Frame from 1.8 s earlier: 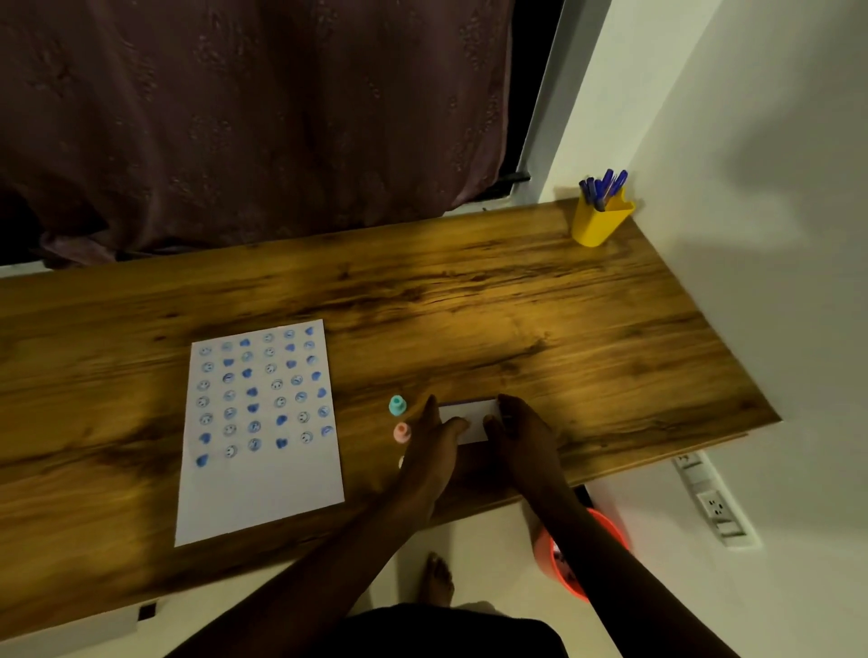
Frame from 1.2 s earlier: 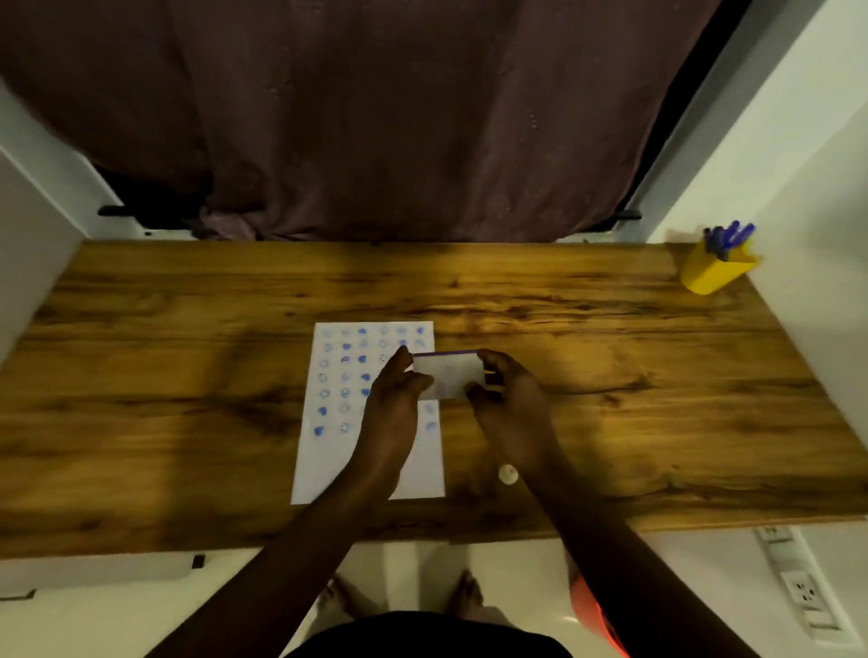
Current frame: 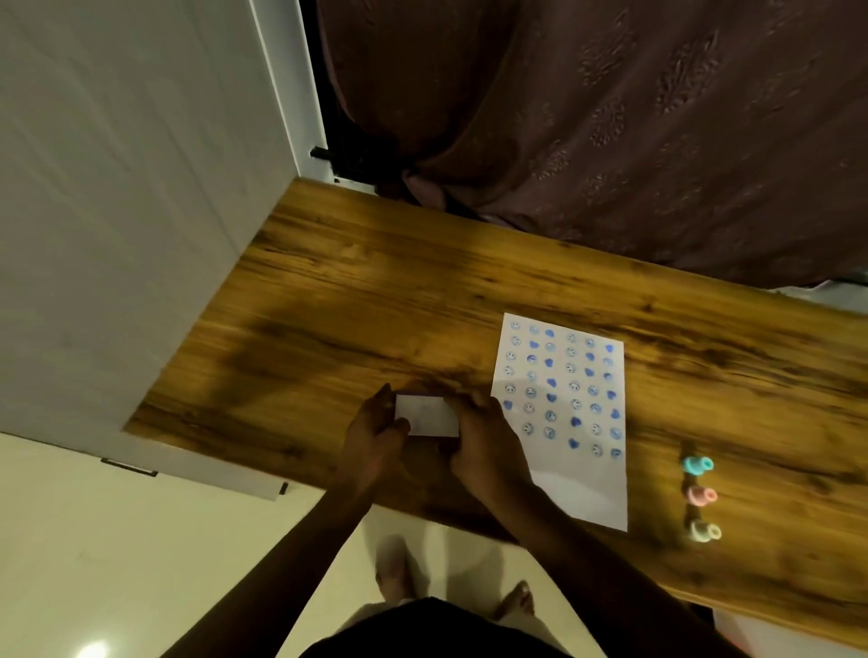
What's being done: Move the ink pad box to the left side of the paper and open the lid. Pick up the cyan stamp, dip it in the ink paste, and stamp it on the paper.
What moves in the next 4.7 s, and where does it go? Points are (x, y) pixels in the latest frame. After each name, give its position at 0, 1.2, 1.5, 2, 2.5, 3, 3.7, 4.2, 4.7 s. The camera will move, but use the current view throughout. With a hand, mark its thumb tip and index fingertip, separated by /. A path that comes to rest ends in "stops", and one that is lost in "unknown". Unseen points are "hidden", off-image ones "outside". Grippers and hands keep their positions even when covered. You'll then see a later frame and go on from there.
ink pad box with white lid: (427, 417) (428, 402) (430, 401) (430, 402) (430, 405) (433, 404) (442, 402) (432, 401) (432, 401)
left hand: (400, 424)/(392, 395) (405, 425)/(400, 382) (406, 428)/(401, 383) (405, 428)/(401, 386) (408, 431)/(404, 390) (411, 432)/(405, 394) (457, 419)/(454, 382) (612, 451)/(611, 415) (653, 470)/(653, 438)
right hand: (440, 439)/(447, 387) (445, 378)/(442, 371) (440, 391)/(435, 360) (440, 386)/(435, 354) (442, 387)/(439, 357) (446, 387)/(444, 360) (534, 375)/(536, 352) (702, 458)/(704, 442) (708, 478)/(704, 481)

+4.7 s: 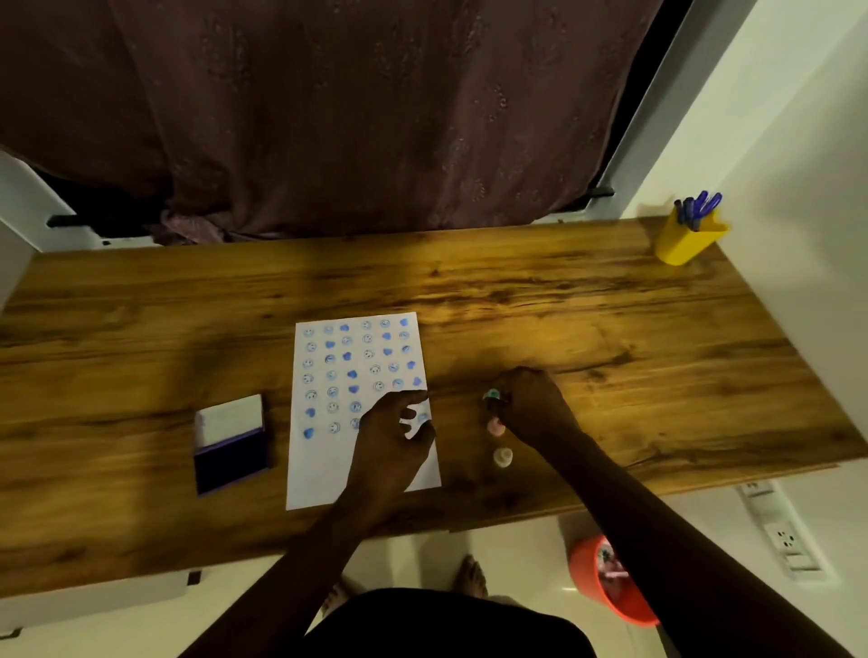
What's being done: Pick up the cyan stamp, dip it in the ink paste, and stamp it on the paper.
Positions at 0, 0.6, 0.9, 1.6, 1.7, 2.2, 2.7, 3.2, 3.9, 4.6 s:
cyan stamp: (492, 396) (415, 388) (371, 392) (229, 455) (219, 458) (218, 464) (240, 438) (264, 411) (308, 451) (310, 442)
cyan stamp cap: hidden (408, 389) (352, 394) (104, 468) (102, 475) (98, 482) (121, 472) (161, 463) (194, 440) (219, 426)
left hand: (435, 422)/(427, 394) (411, 401)/(402, 365) (359, 405)/(341, 364) (115, 469)/(111, 453) (107, 478)/(103, 457) (112, 479)/(104, 464) (122, 478)/(129, 464) (169, 469)/(169, 447) (203, 446)/(192, 426) (224, 434)/(224, 413)
right hand: (494, 409)/(495, 412) (417, 378)/(417, 385) (371, 387)/(369, 379) (214, 460)/(221, 445) (205, 462)/(210, 444) (217, 468)/(214, 453) (207, 471)/(208, 452) (243, 414)/(262, 412) (291, 457)/(301, 439) (293, 458)/(307, 443)

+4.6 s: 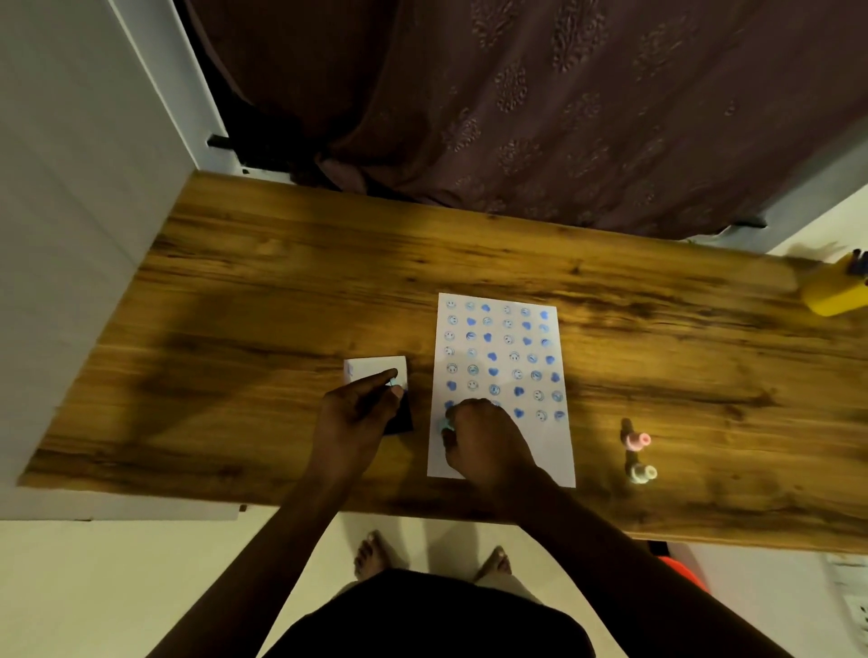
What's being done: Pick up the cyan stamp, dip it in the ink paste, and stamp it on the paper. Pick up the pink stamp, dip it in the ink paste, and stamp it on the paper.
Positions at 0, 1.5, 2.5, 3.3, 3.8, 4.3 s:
cyan stamp: (450, 415) (592, 408) (662, 375) stops
pink stamp: (637, 441) (637, 441) (637, 441) (636, 436) (593, 405) (485, 388)
cyan stamp cap: (392, 383) (592, 408) hidden hidden hidden hidden
pink stamp cap: hidden hidden hidden hidden (586, 404) (424, 398)
left hand: (395, 392)/(398, 371) (590, 422)/(593, 382) (616, 419)/(622, 400) (621, 421)/(621, 404) (597, 415)/(583, 376) (433, 408)/(434, 396)
right hand: (440, 427)/(448, 416) (605, 405)/(599, 405) (667, 378)/(665, 371) (635, 432)/(638, 428) (600, 391)/(589, 398) (481, 391)/(480, 376)

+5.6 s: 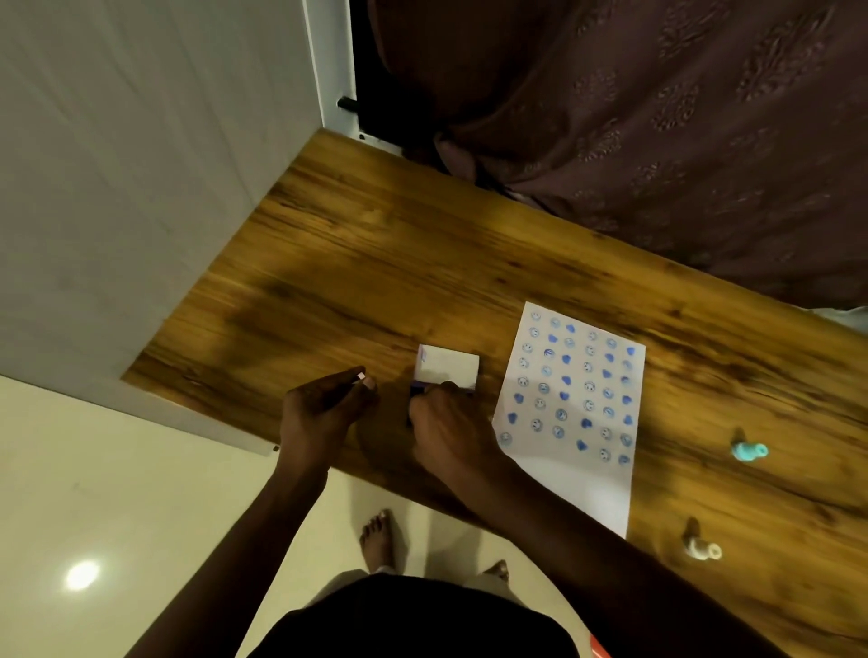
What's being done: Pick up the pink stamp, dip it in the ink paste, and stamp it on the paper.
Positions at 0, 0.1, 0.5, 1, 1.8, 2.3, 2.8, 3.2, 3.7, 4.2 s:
pink stamp: hidden hidden (421, 416) (548, 434) (533, 445) (530, 444) (595, 429) (645, 459) (704, 486) (803, 494)
pink stamp cap: (361, 377) (365, 374) (389, 371) (447, 389) (454, 383) (467, 381) (522, 408) (621, 450) (702, 485) hidden
left hand: (368, 385)/(368, 373) (372, 383)/(370, 368) (396, 379)/(400, 366) (451, 401)/(449, 385) (458, 395)/(458, 377) (472, 395)/(471, 375) (527, 429)/(526, 399) (625, 474)/(627, 423) (699, 498)/(728, 469) (749, 524)/(755, 478)
right hand: (418, 426)/(424, 411) (414, 428)/(420, 408) (427, 420)/(426, 412) (540, 428)/(545, 436) (524, 443)/(532, 435) (519, 449)/(531, 431) (601, 428)/(598, 422) (657, 456)/(643, 446) (727, 484)/(703, 478) (813, 499)/(811, 486)

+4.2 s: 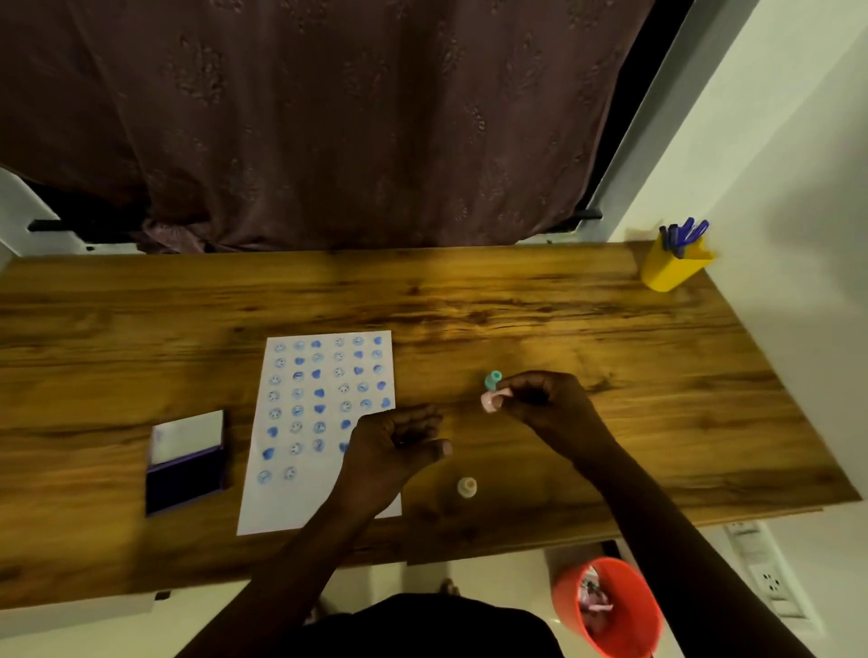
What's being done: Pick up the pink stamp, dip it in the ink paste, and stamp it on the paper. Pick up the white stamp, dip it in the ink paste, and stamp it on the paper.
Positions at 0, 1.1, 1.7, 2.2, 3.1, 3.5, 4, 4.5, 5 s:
pink stamp: (494, 400) (518, 380) stops
white stamp: (467, 487) (467, 487) (453, 475) (355, 447) (189, 476) (195, 483) (193, 485) (244, 421) (308, 465)
white stamp cap: hidden hidden hidden (346, 448) (53, 519) (59, 512) (66, 499) (117, 493) (169, 481)
left hand: (448, 449)/(439, 407) (438, 445)/(438, 421) (431, 458)/(426, 435) (346, 463)/(338, 422) (62, 530)/(63, 519) (61, 524)/(69, 508) (66, 512)/(75, 496) (121, 509)/(128, 483) (180, 493)/(167, 463)
right hand: (491, 402)/(493, 391) (485, 438)/(493, 422) (451, 467)/(465, 470) (361, 438)/(359, 438) (183, 476)/(190, 462) (194, 486)/(197, 471) (204, 481)/(206, 478) (236, 428)/(253, 426) (300, 465)/(313, 461)

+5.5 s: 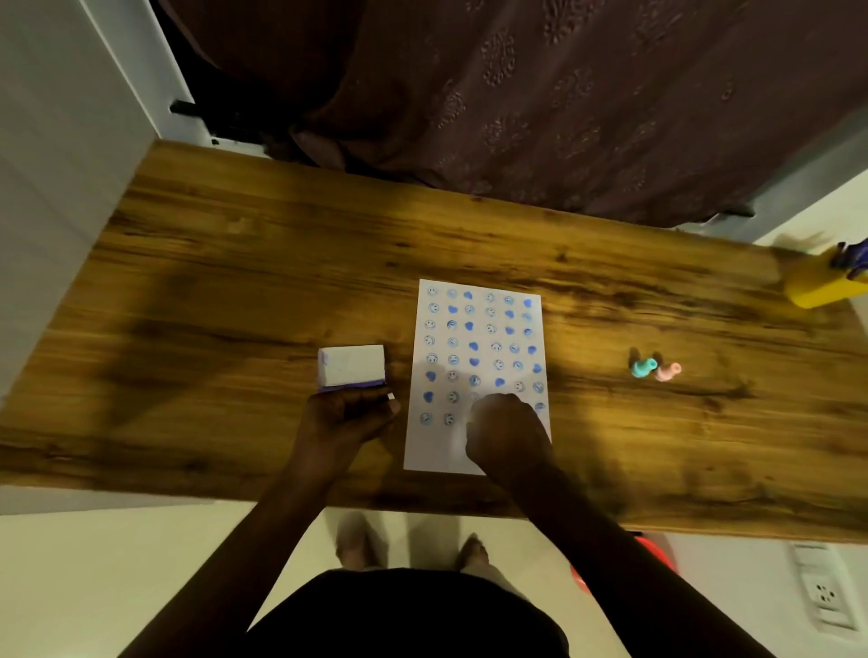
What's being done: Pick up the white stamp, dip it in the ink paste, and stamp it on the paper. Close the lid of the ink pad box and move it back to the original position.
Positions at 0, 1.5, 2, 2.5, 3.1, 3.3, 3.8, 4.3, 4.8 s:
white stamp: hidden (609, 425) (660, 424) (710, 387) (692, 376) stops
white stamp cap: (391, 396) (597, 422) (651, 420) hidden hidden hidden hidden hidden hidden
left hand: (392, 412)/(383, 380) (592, 435)/(602, 408) (647, 434)/(649, 409) (684, 437)/(673, 412) (640, 434)/(635, 414) (635, 428)/(630, 409) (533, 398)/(534, 381) (347, 392)/(349, 380) (307, 395)/(308, 386)
right hand: (467, 419)/(474, 407) (612, 436)/(606, 416) (674, 428)/(653, 425) (710, 386)/(711, 387) (695, 379)/(693, 373) (703, 379)/(709, 351) (616, 354)/(611, 337) (438, 358)/(432, 356) (377, 364)/(385, 364)

